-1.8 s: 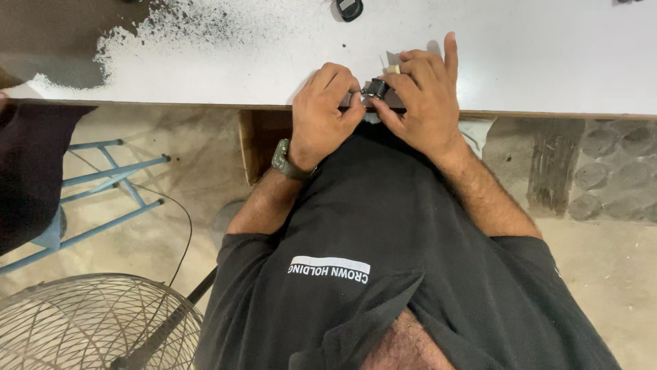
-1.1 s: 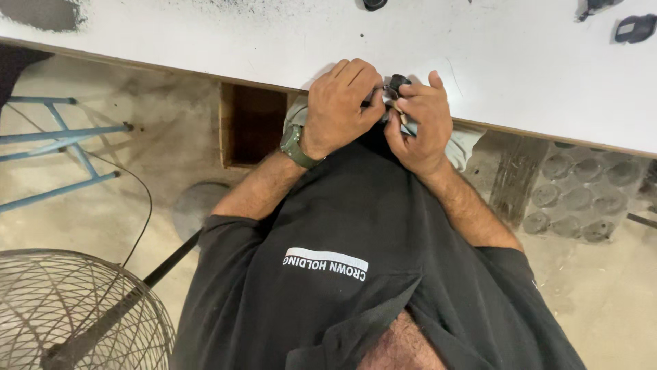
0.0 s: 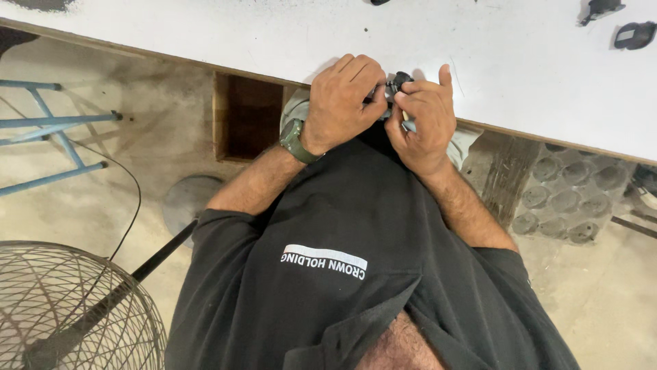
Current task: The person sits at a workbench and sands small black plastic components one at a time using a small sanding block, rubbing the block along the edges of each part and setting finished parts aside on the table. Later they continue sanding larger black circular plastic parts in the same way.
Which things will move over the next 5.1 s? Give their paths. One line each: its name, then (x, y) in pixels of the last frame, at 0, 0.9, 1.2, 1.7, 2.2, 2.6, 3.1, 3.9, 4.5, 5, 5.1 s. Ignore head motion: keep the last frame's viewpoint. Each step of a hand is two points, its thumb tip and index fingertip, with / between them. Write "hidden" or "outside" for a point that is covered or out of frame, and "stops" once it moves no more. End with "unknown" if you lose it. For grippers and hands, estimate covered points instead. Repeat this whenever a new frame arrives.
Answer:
small blade with taped handle: (403, 116) (431, 79) (429, 78) (421, 62) (417, 61) (415, 58) (439, 61) (418, 69) (428, 67) stops
small black plastic part: (398, 84) (514, 12) stops
small black plastic part: (380, 1) (380, 1) (380, 30) (377, 69) (383, 78) (390, 86) (392, 87) (396, 82) (410, 85) (400, 78) (399, 77)
left hand: (381, 88)/(377, 81) (388, 10)/outside (372, 44)/(374, 17) (369, 89)/(381, 59) (371, 92)/(381, 68) (378, 97)/(388, 73) (382, 95)/(387, 79) (367, 85)/(365, 72) (387, 90)/(394, 69) (379, 92)/(380, 84) (374, 90)/(373, 84)
right hand: (399, 100)/(399, 101) (426, 92)/(436, 83) (426, 91)/(429, 83) (403, 91)/(408, 72) (393, 93)/(401, 71) (396, 76)/(403, 74) (418, 94)/(422, 71) (392, 96)/(409, 81) (403, 98)/(418, 84) (394, 94)/(414, 81) (395, 93)/(414, 79)

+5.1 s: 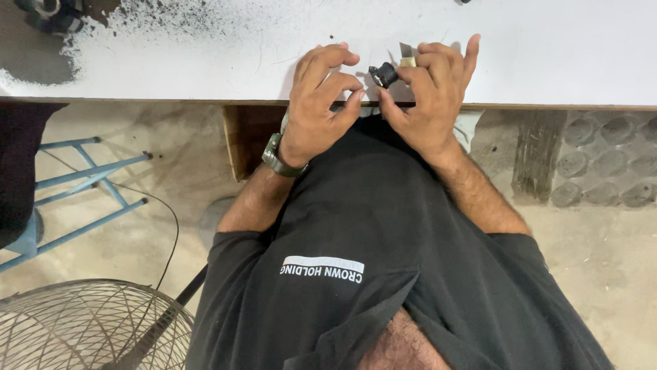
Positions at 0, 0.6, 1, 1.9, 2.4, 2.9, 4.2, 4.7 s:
small blade with taped handle: (408, 60) (425, 67) (393, 101) (392, 103) stops
left hand: (359, 93)/(357, 88) (360, 95)/(350, 77) (368, 87)/(367, 77) (371, 91)/(371, 85) (365, 86)/(364, 79) (367, 88)/(365, 77) (361, 95)/(364, 88) (368, 85)/(368, 75)
right hand: (385, 90)/(400, 73) (403, 85)/(408, 79) (388, 98)/(396, 94) (388, 95)/(391, 88) (387, 96)/(391, 90) stops

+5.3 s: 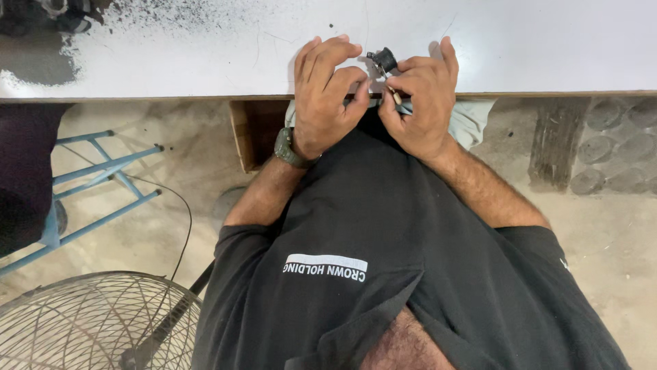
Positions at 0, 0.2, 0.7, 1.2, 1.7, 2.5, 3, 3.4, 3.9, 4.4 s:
left hand: (362, 81)/(360, 76) (359, 88)/(355, 84) (366, 78)/(365, 70) (362, 81)/(360, 64) (364, 71)/(363, 59) (361, 84)/(357, 70) (357, 83)/(362, 72) (365, 85)/(370, 76) (366, 76)/(362, 66) (368, 81)/(361, 66)

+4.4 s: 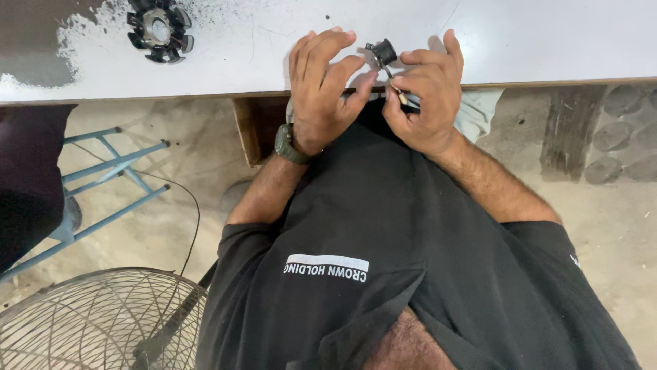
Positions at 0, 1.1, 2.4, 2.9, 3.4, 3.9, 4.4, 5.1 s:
small blade with taped handle: (396, 89) (400, 112) (395, 99) (397, 97) (417, 74) (409, 35) (403, 38) (398, 38)
small black plastic part: (382, 52) (388, 64) (388, 62) (388, 61) (388, 57) (384, 54) (380, 57) (376, 59)
left hand: (369, 73)/(360, 58) (373, 81)/(373, 69) (365, 75)/(364, 82) (365, 75)/(363, 86) (358, 73)/(354, 51) (356, 63)/(358, 55) (360, 63)/(360, 52) (356, 67)/(358, 58)
right hand: (392, 86)/(400, 83) (393, 100)/(400, 103) (395, 97)/(397, 100) (394, 89)/(394, 92) (411, 87)/(407, 80) (380, 71)/(395, 46) (378, 73)/(392, 49) (375, 77)/(386, 52)

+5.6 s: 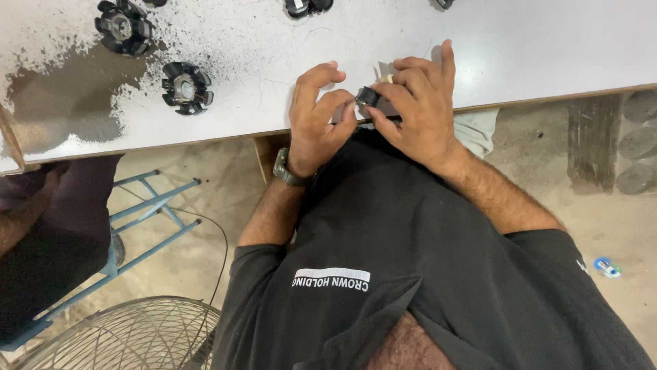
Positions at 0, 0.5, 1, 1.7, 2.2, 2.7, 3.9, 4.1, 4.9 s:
small blade with taped handle: (386, 77) (384, 79) (382, 81) (382, 85) (389, 82) (400, 122) (428, 63) (426, 68) (409, 76)
small black plastic part: (366, 97) (365, 98) (363, 100) (364, 106) (367, 104) (379, 103) (466, 5) stops
small black plastic part: (298, 7) (298, 7) (298, 7) (298, 7) (298, 7) hidden (316, 5) (308, 36) (383, 96)
left hand: (349, 102)/(349, 98) (344, 109)/(343, 103) (343, 110)/(342, 104) (348, 105)/(345, 101) (351, 110)/(346, 106) (371, 111)/(362, 110) (325, 16)/outside (316, 49)/(310, 19) (372, 107)/(375, 91)
right hand: (371, 109)/(378, 90) (370, 110)/(378, 93) (366, 111)/(377, 95) (370, 117)/(377, 96) (377, 113)/(380, 92) (399, 122)/(404, 116) (434, 78)/(432, 70) (429, 80)/(423, 78) (392, 104)/(402, 87)

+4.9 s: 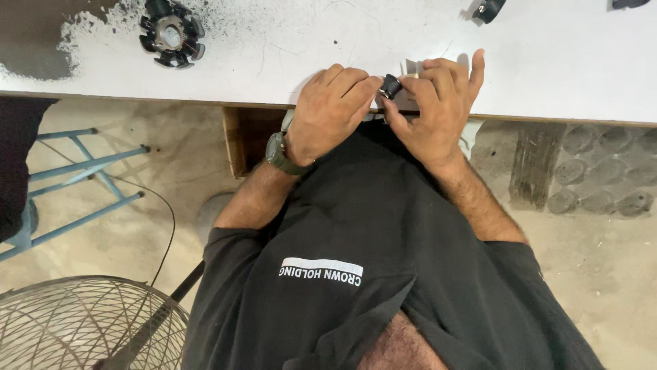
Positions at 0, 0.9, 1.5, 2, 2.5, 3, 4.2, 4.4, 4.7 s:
small blade with taped handle: (411, 72) (399, 114) (398, 117) (396, 116) (395, 123) (398, 120) (400, 72) stops
left hand: (372, 97)/(380, 80) (371, 102)/(372, 89) (378, 102)/(380, 93) (370, 93)/(369, 89) (372, 95)/(372, 90) (372, 94)/(374, 88) (362, 93)/(362, 84) (356, 95)/(357, 87) (366, 95)/(368, 85)
right hand: (388, 97)/(403, 81) (394, 107)/(399, 104) (390, 107)/(396, 105) (390, 108)/(396, 105) (388, 111)/(393, 113) (390, 110)/(394, 110) (380, 101)/(391, 83) stops

